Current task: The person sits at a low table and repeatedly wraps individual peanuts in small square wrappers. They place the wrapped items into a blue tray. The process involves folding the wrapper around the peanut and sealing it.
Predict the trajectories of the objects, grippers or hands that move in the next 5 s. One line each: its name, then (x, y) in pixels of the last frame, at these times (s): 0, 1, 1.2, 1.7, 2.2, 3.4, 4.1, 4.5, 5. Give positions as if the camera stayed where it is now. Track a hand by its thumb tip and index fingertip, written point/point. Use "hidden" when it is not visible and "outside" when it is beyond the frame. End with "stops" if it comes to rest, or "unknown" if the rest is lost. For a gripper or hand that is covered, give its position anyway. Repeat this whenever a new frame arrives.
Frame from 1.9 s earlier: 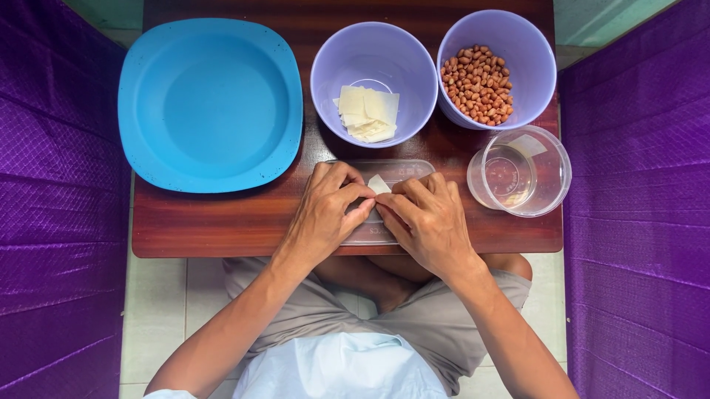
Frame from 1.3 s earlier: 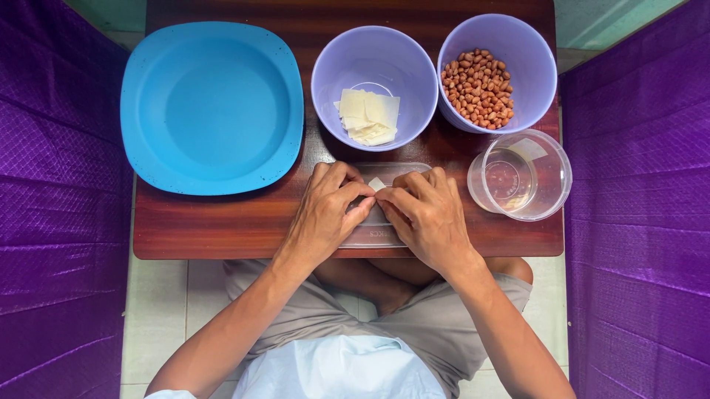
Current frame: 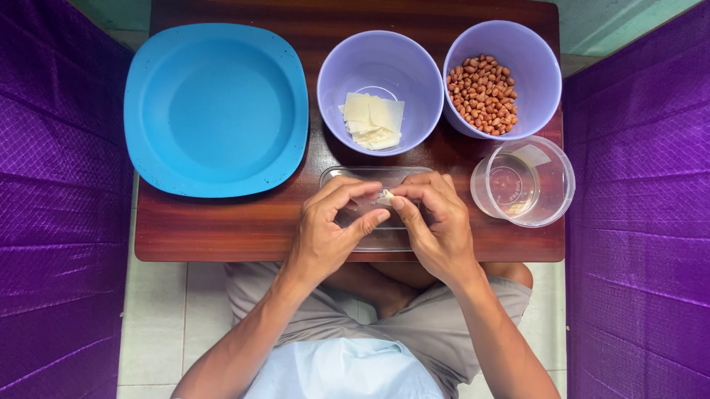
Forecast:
small white square wrapper: (385, 196) (385, 224) (376, 219) (356, 230) (336, 240) (468, 193) (486, 192) (453, 218) (332, 178)
left hand: (388, 213)/(382, 187) (391, 234)/(388, 220) (385, 229)/(378, 218) (365, 237)/(353, 226) (350, 264)/(335, 238) (468, 205)/(461, 196) (488, 197)/(487, 193) (455, 230)/(449, 221) (327, 188)/(323, 180)
right hand: (395, 197)/(390, 196) (393, 222)/(387, 223) (389, 228)/(389, 216) (365, 247)/(357, 233) (341, 248)/(335, 242) (494, 210)/(511, 201) (496, 214)/(498, 207) (468, 216)/(476, 186) (341, 180)/(338, 159)

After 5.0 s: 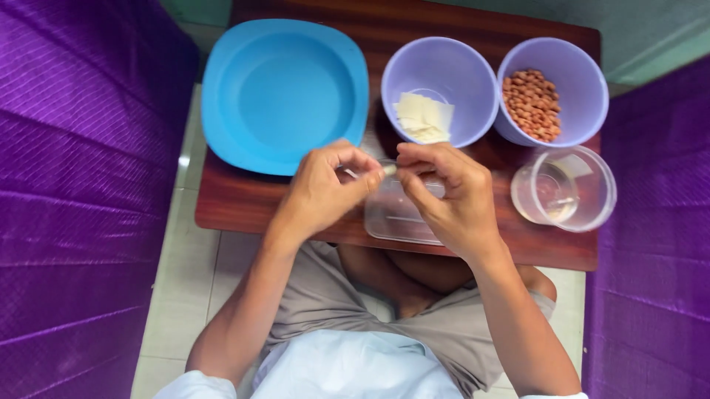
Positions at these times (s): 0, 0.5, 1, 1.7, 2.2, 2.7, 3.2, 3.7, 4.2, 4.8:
small white square wrapper: (388, 171) (328, 139) (324, 144) (319, 142) (323, 141) (323, 141) (322, 140) (317, 145) stops
left hand: (383, 180)/(379, 172) (314, 142)/(317, 146) (316, 146)/(314, 146) (309, 139)/(310, 143) (312, 141)/(315, 143) (314, 143)/(312, 146) (311, 139)/(311, 144) (307, 136)/(308, 140) (311, 122)/(313, 126) (353, 109)/(357, 104)
right hand: (400, 172)/(401, 151) (339, 140)/(332, 126) (330, 133)/(320, 121) (329, 132)/(319, 119) (331, 132)/(321, 120) (328, 132)/(319, 121) (327, 131)/(320, 121) (330, 134)/(321, 125) (409, 122)/(412, 131) (429, 126)/(437, 123)

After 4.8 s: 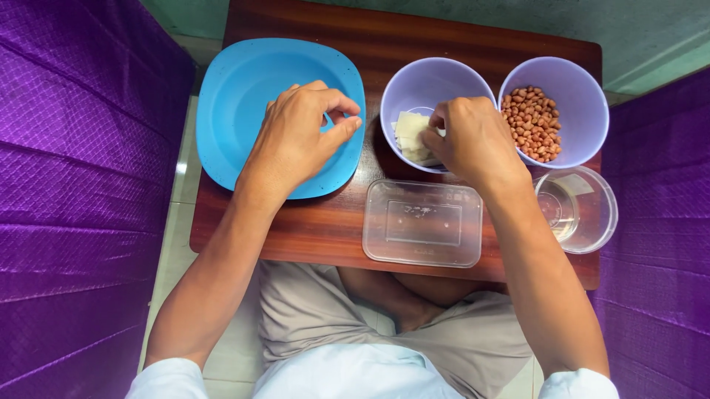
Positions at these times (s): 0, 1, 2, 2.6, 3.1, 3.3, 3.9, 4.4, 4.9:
small white square wrapper: hidden (447, 240) (441, 224) (457, 230) (457, 233) (460, 236) (445, 235) (440, 222) (435, 217)
left hand: (354, 124)/(357, 118) (438, 240)/(439, 195) (427, 210)/(445, 216) (464, 236)/(456, 202) (466, 227)/(461, 194) (463, 220)/(469, 206) (442, 241)/(435, 199) (440, 214)/(439, 185) (423, 232)/(421, 218)
right hand: (431, 136)/(440, 133) (464, 228)/(458, 220) (457, 232)/(468, 206) (473, 236)/(494, 209) (475, 240)/(494, 216) (473, 236)/(490, 215) (457, 230)/(471, 212) (445, 240)/(456, 225) (437, 236)/(438, 235)

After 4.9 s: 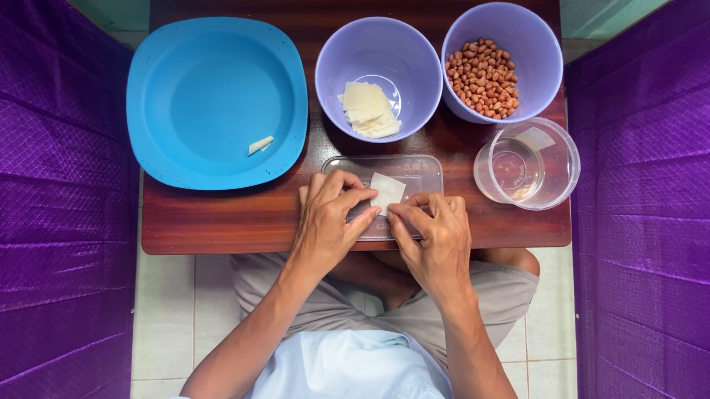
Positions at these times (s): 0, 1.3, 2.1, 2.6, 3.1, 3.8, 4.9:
small white square wrapper: (386, 193) (402, 185) (402, 185) (402, 185) (402, 185) (402, 185) (390, 187)
left hand: (378, 211)/(375, 197) (470, 62)/(490, 59) (464, 68)/(479, 65) (468, 71)/(480, 67) (470, 130)/(492, 111) (384, 215)/(385, 209) (386, 215)/(384, 206)
right hand: (391, 213)/(392, 211) (520, 58)/(494, 47) (508, 86)/(501, 85) (497, 89)/(489, 88) (483, 149)/(468, 142) (400, 211)/(393, 207) (395, 209)/(391, 206)

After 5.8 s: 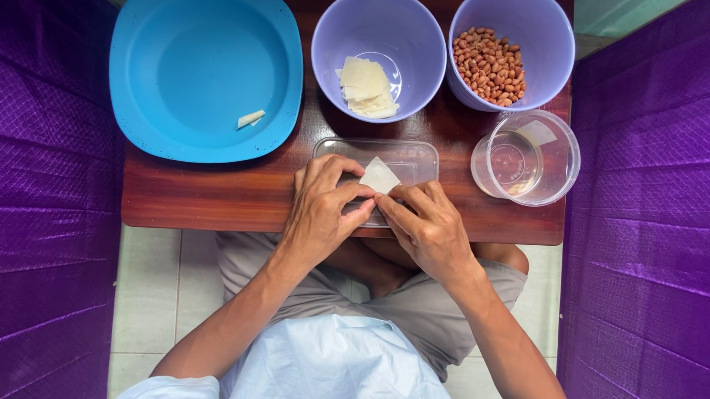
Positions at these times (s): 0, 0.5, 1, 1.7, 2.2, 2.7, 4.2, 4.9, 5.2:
small white square wrapper: (379, 177) (378, 179) (375, 179) (378, 174) (375, 174) (377, 171) (368, 172) (370, 173) (396, 203)
left hand: (371, 204)/(370, 198) (372, 203)/(370, 199) (371, 202)/(371, 190) (371, 195)/(371, 190) (372, 194)/(370, 184) (373, 190)/(373, 181) (367, 183)/(367, 177) (349, 177)/(354, 160) (381, 206)/(387, 183)
right hand: (388, 207)/(378, 199) (391, 211)/(378, 200) (385, 201)/(379, 193) (386, 191)/(383, 187) (385, 193)/(379, 186) (385, 185)/(383, 183) (382, 180)/(378, 176) (383, 176)/(376, 173) (401, 201)/(391, 207)

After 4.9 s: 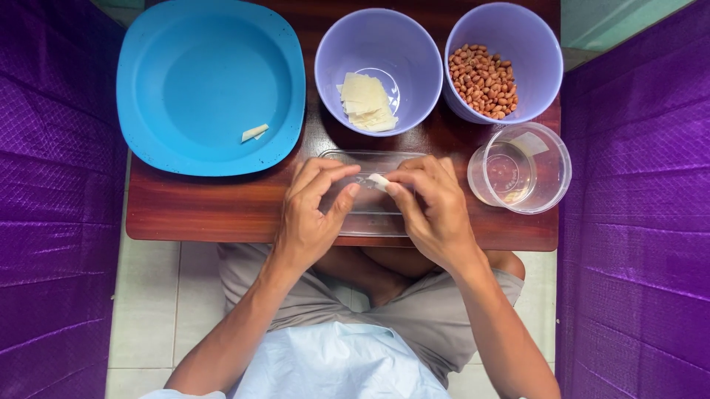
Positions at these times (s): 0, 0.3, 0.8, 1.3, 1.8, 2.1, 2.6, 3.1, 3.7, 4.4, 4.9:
small white square wrapper: (378, 181) (403, 208) (392, 209) (386, 210) (385, 212) (382, 212) stops
left hand: (356, 185)/(360, 169) (389, 212)/(394, 190) (390, 219)/(390, 200) (394, 219)/(388, 207) (397, 224)/(387, 213) (397, 226)/(387, 215) (398, 231)/(386, 220) (397, 228)/(387, 207) (393, 225)/(386, 213) (398, 225)/(387, 214) (396, 227)/(382, 209)
right hand: (388, 183)/(382, 180) (406, 208)/(396, 213) (395, 206)/(385, 209) (403, 206)/(394, 201) (399, 213)/(396, 206) (394, 218)/(395, 207) (394, 217)/(397, 206) (393, 218)/(399, 200) stops

